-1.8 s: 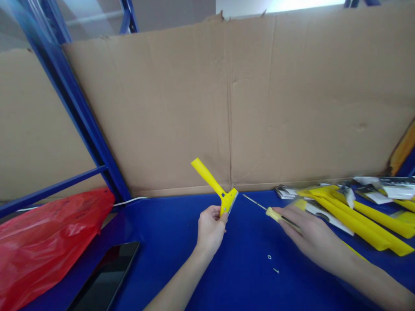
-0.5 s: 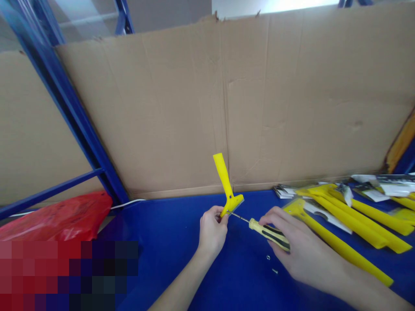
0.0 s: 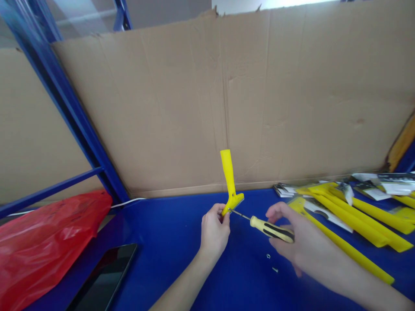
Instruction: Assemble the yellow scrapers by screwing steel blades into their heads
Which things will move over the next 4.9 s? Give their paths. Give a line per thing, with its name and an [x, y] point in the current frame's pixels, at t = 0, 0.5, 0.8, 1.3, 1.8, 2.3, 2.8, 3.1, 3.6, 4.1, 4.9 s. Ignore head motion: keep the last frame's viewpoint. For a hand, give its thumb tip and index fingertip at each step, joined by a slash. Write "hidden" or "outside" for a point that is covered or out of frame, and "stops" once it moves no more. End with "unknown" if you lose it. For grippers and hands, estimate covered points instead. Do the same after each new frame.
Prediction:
yellow scraper with steel blade: [230, 182] [224, 182] [219, 182] [220, 181] [220, 181] [216, 182] [221, 181] [220, 182] [218, 182] [220, 183] [222, 182]
yellow and black screwdriver: [261, 225] [260, 222] [257, 224] [258, 222] [255, 221] [255, 219] [256, 219] [256, 220] [255, 223] [255, 222] [258, 226]
right hand: [269, 236]/[267, 218] [267, 227]/[267, 215] [268, 232]/[266, 208] [266, 226]/[264, 217] [267, 222]/[267, 207] [266, 224]/[263, 204] [269, 218]/[265, 207] [267, 219]/[264, 211] [262, 224]/[264, 225] [267, 226]/[263, 227] [268, 228]/[263, 229]

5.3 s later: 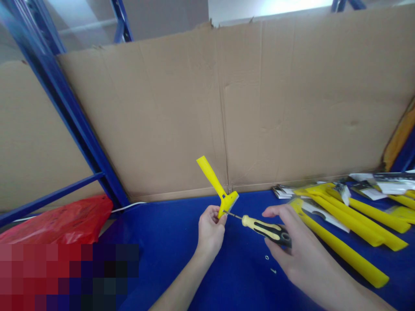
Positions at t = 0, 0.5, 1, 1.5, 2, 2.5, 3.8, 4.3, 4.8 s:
yellow and black screwdriver: [255, 225] [254, 231] [256, 222] [257, 224] [258, 221] [255, 220] [255, 224] [257, 228] [275, 213]
left hand: [228, 213]/[224, 211] [227, 215]/[225, 214] [226, 215]/[224, 213] [228, 215]/[227, 213] [229, 216]/[228, 213] [229, 215]/[226, 213] [228, 214]/[224, 212] [231, 214]/[227, 212] [217, 208]/[218, 212]
right hand: [271, 232]/[264, 219] [268, 237]/[261, 215] [268, 227]/[263, 216] [267, 220]/[271, 231] [269, 223]/[266, 206] [267, 225]/[261, 209] [263, 225]/[264, 232] [263, 225]/[255, 228] [282, 214]/[279, 202]

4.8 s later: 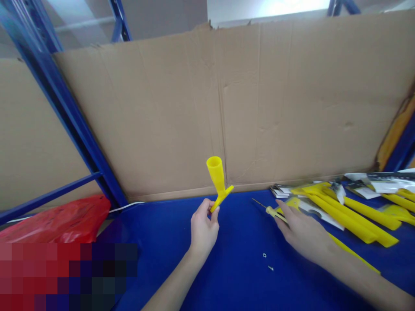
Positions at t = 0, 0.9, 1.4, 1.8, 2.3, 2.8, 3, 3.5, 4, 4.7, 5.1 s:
yellow scraper with steel blade: [219, 183] [256, 237] [240, 239] [234, 244] [236, 247] [237, 246] [237, 248] [242, 254] [246, 253] [249, 255] [256, 257]
yellow and black screwdriver: [273, 213] [264, 214] stops
left hand: [215, 208]/[216, 211] [213, 209]/[220, 199] [216, 206]/[216, 204] [216, 209]/[218, 208] [218, 209]/[220, 208] [218, 209]/[220, 208] [218, 209]/[221, 208] [224, 209]/[226, 210] [226, 207]/[227, 208] [229, 224]/[243, 212] [235, 224]/[243, 218]
right hand: [279, 213]/[276, 202] [250, 225]/[247, 225] [245, 231]/[241, 223] [260, 250]/[261, 248] [260, 240]/[260, 246] [263, 247]/[263, 254] [256, 234]/[255, 240] [240, 208]/[240, 211] [242, 211]/[241, 211] [245, 213]/[240, 205] [244, 215]/[239, 207]

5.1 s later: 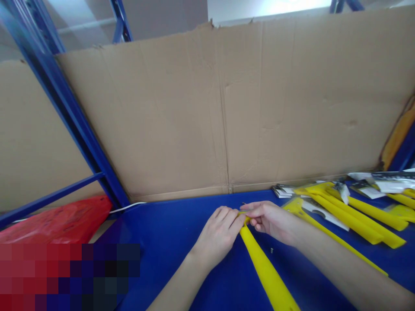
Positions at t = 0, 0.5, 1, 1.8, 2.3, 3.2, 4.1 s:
yellow scraper with steel blade: [260, 257] [212, 200] [214, 200] [216, 197] stops
small steel screw: [272, 251] [272, 251] [262, 238] [248, 221] hidden hidden hidden
left hand: [238, 224]/[246, 218] [228, 212]/[230, 213] [228, 211]/[229, 212] [236, 212]/[233, 213] [242, 214]/[237, 216] [241, 215]/[238, 216] [244, 221]/[240, 217]
right hand: [247, 215]/[242, 207] [255, 225]/[261, 229] [271, 248]/[271, 256] [249, 222]/[249, 221] [235, 211]/[235, 204] [238, 213]/[233, 209] [240, 215]/[236, 214]

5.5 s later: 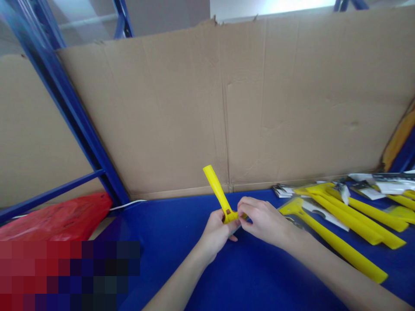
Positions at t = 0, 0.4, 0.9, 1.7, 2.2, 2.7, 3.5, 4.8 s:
yellow scraper with steel blade: [220, 195] [218, 194] [215, 198] [217, 194] [217, 194] [218, 196] [207, 192] [211, 191]
yellow and black screwdriver: [292, 221] [292, 221] [292, 221] [292, 221] [292, 221] [292, 221] [267, 218] [264, 222]
left hand: [246, 219]/[241, 219] [247, 219]/[240, 217] [242, 219]/[239, 215] [245, 221]/[239, 219] [245, 221]/[240, 219] [245, 220]/[241, 219] [231, 208]/[225, 210] [231, 210]/[226, 211]
right hand: [245, 215]/[242, 221] [246, 217]/[242, 219] [242, 217]/[239, 219] [241, 215]/[237, 216] [241, 214]/[239, 215] [238, 209]/[234, 210] [276, 222]/[268, 215] [271, 227]/[261, 220]

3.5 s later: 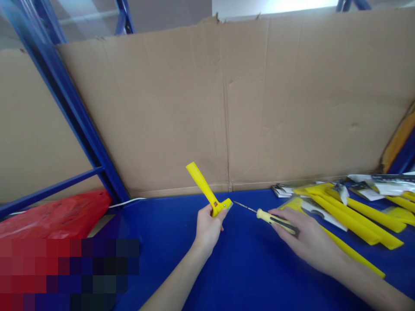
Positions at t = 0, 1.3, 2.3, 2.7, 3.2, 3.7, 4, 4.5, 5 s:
right hand: [275, 222]/[267, 215] [271, 226]/[261, 220] [274, 218]/[273, 210] [275, 214]/[274, 205] [278, 213]/[277, 197] [276, 217]/[272, 206] [279, 214]/[276, 200] [284, 212]/[280, 193] [278, 215]/[274, 199]

